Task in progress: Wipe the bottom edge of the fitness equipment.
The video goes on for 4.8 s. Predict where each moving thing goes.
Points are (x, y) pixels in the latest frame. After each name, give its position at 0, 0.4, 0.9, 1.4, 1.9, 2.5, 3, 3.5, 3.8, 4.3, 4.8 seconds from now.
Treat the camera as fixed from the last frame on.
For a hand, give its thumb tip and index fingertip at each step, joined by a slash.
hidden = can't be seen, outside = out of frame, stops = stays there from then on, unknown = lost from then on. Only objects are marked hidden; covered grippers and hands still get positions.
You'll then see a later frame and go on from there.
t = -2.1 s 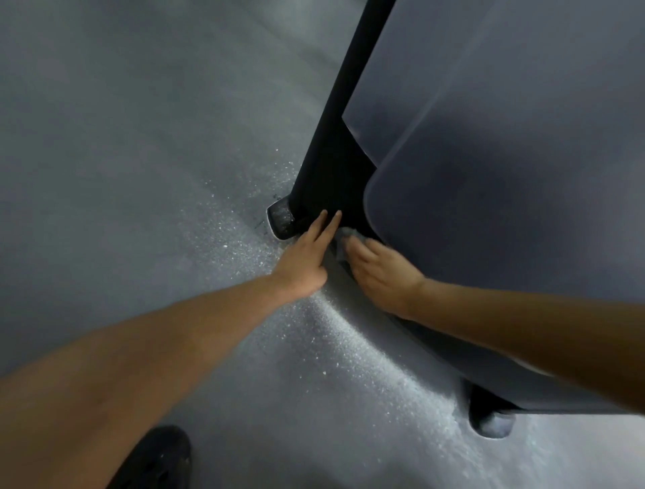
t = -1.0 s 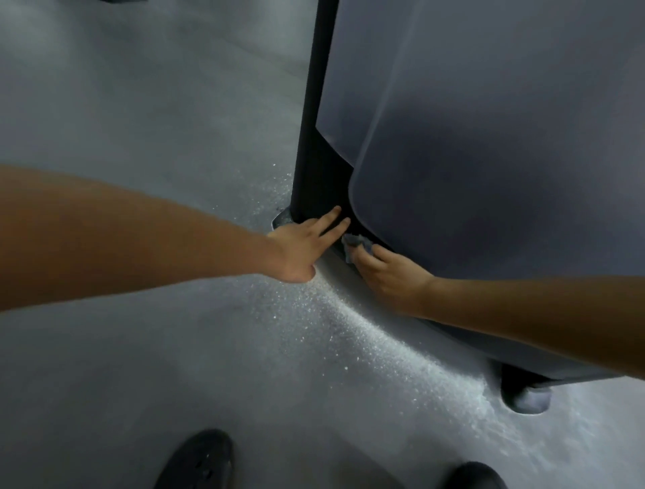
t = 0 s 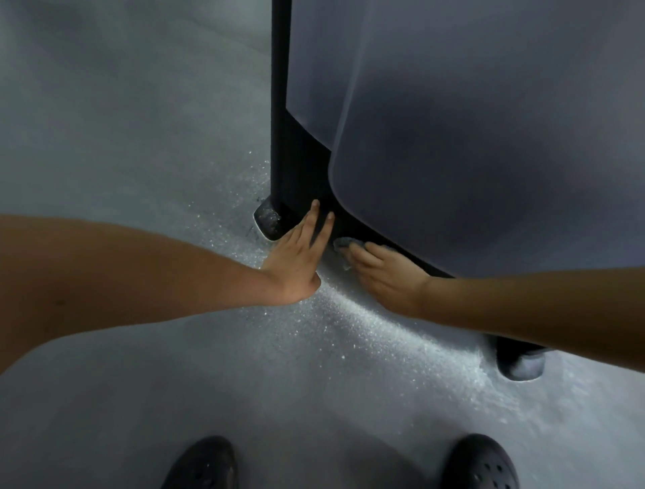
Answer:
small blue cleaning cloth: (346, 247) (352, 252) (365, 241) (372, 251) (377, 269) (393, 278) (396, 282) (409, 280) (407, 281) (408, 302) (420, 302)
left hand: (317, 274)/(327, 211) (318, 278)/(330, 212) (321, 278)/(333, 214) (343, 285)/(341, 216) (357, 292)/(348, 221) (361, 294)/(359, 224) (367, 292)/(365, 235) (358, 285)/(370, 239) (368, 293)/(389, 250) (375, 299)/(394, 255) (384, 305)/(406, 261)
right hand: (369, 279)/(350, 252) (376, 284)/(359, 258) (391, 279)/(367, 247) (399, 283)/(374, 254) (404, 294)/(379, 272) (418, 319)/(396, 290) (416, 325)/(403, 292) (433, 319)/(418, 287) (432, 319)/(417, 290) (431, 338)/(416, 307) (439, 338)/(427, 311)

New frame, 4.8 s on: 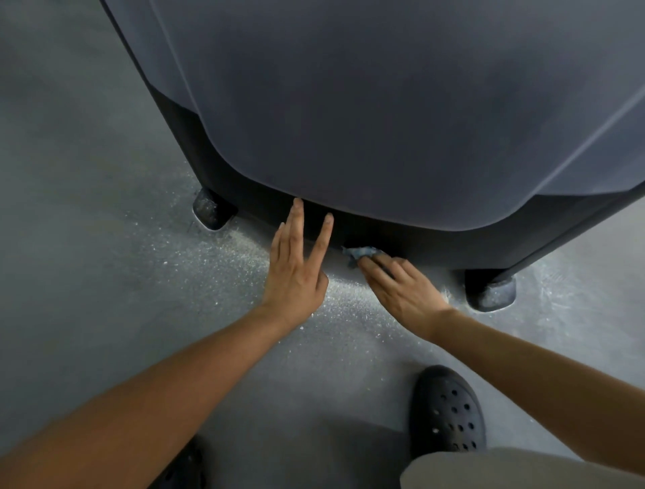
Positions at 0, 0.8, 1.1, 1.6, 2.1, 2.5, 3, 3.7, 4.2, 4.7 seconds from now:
small blue cleaning cloth: (361, 254) (374, 242) (375, 237) (383, 230) (373, 261) (379, 249) (395, 233) (405, 241) (415, 237) (419, 253)
left hand: (318, 265)/(321, 214) (328, 275)/(331, 222) (330, 281)/(338, 223) (338, 283)/(345, 224) (343, 285)/(352, 228) (348, 287)/(358, 227) (355, 287)/(360, 228) (374, 305)/(385, 239) (373, 299)/(382, 239) (376, 294)/(387, 236)
right hand: (387, 287)/(368, 261) (403, 274)/(383, 244) (403, 272)/(385, 240) (416, 263)/(398, 227) (406, 284)/(381, 264) (409, 282)/(386, 253) (427, 267)/(408, 232) (443, 275)/(415, 245) (453, 267)/(429, 233) (448, 280)/(426, 250)

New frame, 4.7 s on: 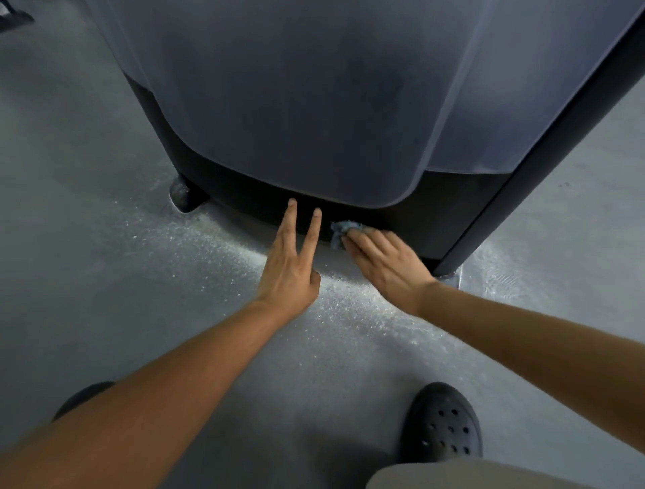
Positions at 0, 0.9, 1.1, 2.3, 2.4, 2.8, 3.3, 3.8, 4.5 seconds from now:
small blue cleaning cloth: (345, 231) (367, 222) (360, 238) (376, 250) (381, 256) (403, 213) (414, 204) (399, 240) (392, 258)
left hand: (308, 269)/(313, 211) (322, 276)/(329, 216) (322, 275)/(329, 215) (332, 276)/(344, 218) (334, 273)/(347, 216) (344, 267)/(362, 212) (355, 264)/(377, 208) (357, 268)/(380, 211) (371, 269)/(391, 214)
right hand: (370, 258)/(352, 228) (389, 259)/(366, 232) (387, 277)/(350, 253) (397, 279)/(372, 263) (401, 282)/(377, 270) (440, 244)/(409, 215) (454, 233)/(426, 204) (430, 272)/(404, 245) (423, 279)/(400, 259)

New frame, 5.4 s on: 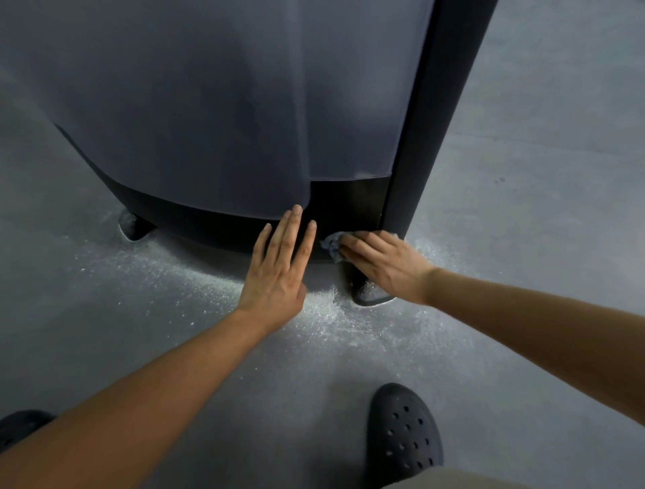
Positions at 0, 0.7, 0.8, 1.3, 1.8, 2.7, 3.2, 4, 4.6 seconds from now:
small blue cleaning cloth: (337, 244) (353, 236) (356, 212) (352, 241) (354, 230) (361, 257) (374, 184) (384, 189) outside
left hand: (292, 274)/(304, 219) (304, 272)/(321, 215) (306, 271)/(321, 215) (313, 275)/(319, 217) (319, 280)/(320, 219) (332, 276)/(326, 218) (350, 274)/(341, 211) (364, 223)/(363, 122) unknown
right hand: (373, 260)/(345, 241) (387, 253)/(362, 230) (392, 230)/(367, 204) (388, 264)/(361, 237) (386, 250)/(364, 228) (396, 273)/(370, 253) (410, 211)/(388, 180) (426, 209)/(382, 176) outside

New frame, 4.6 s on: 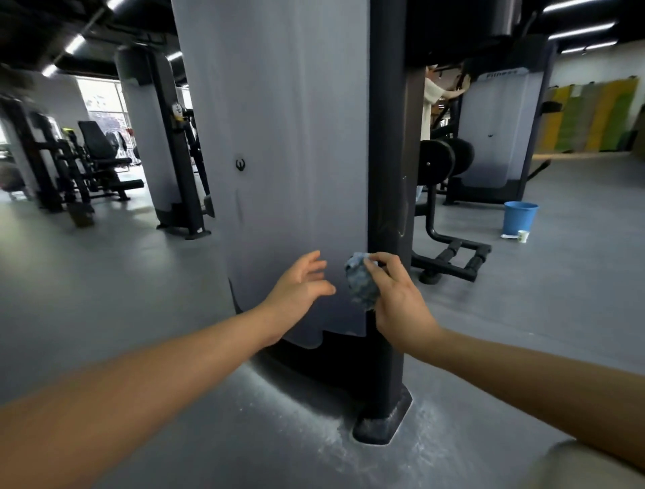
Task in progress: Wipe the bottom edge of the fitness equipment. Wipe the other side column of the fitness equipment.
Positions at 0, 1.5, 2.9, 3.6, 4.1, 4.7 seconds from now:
small blue cleaning cloth: (361, 279) outside outside outside outside outside
left hand: (333, 289)/(320, 254) outside outside outside outside outside
right hand: (385, 301)/(368, 261) outside outside outside outside outside

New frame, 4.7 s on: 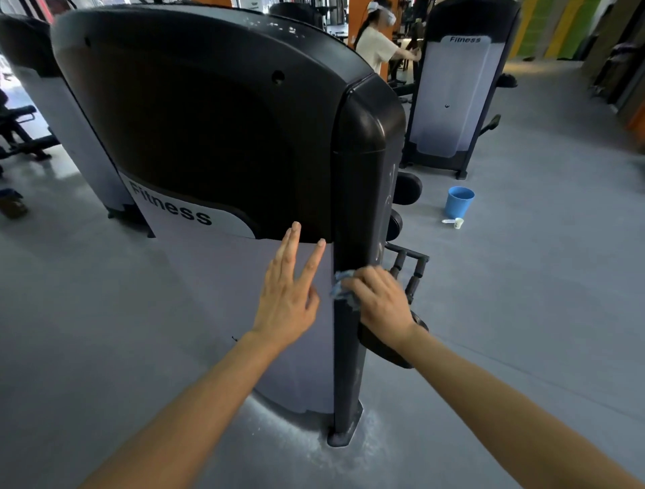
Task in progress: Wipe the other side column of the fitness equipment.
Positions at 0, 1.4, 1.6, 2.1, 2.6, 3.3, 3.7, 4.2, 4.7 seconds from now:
small blue cleaning cloth: (346, 287) (354, 262) (368, 192) (374, 183) (386, 113) (388, 188) (394, 156) (397, 142) (390, 203)
left hand: (310, 286)/(317, 238) (319, 243)/(323, 191) (316, 217)/(327, 161) (326, 196)/(333, 131) (335, 195)/(338, 133) (361, 183)/(355, 119) (339, 194)/(359, 130) (339, 198)/(361, 131) (347, 217)/(360, 151)
right hand: (356, 290)/(349, 282) (368, 260)/(361, 253) (392, 189)/(376, 178) (399, 176)/(382, 167) (403, 128)/(399, 95) (392, 203)/(403, 176) (398, 170)/(408, 140) (397, 175)/(409, 136) (394, 221)/(404, 187)

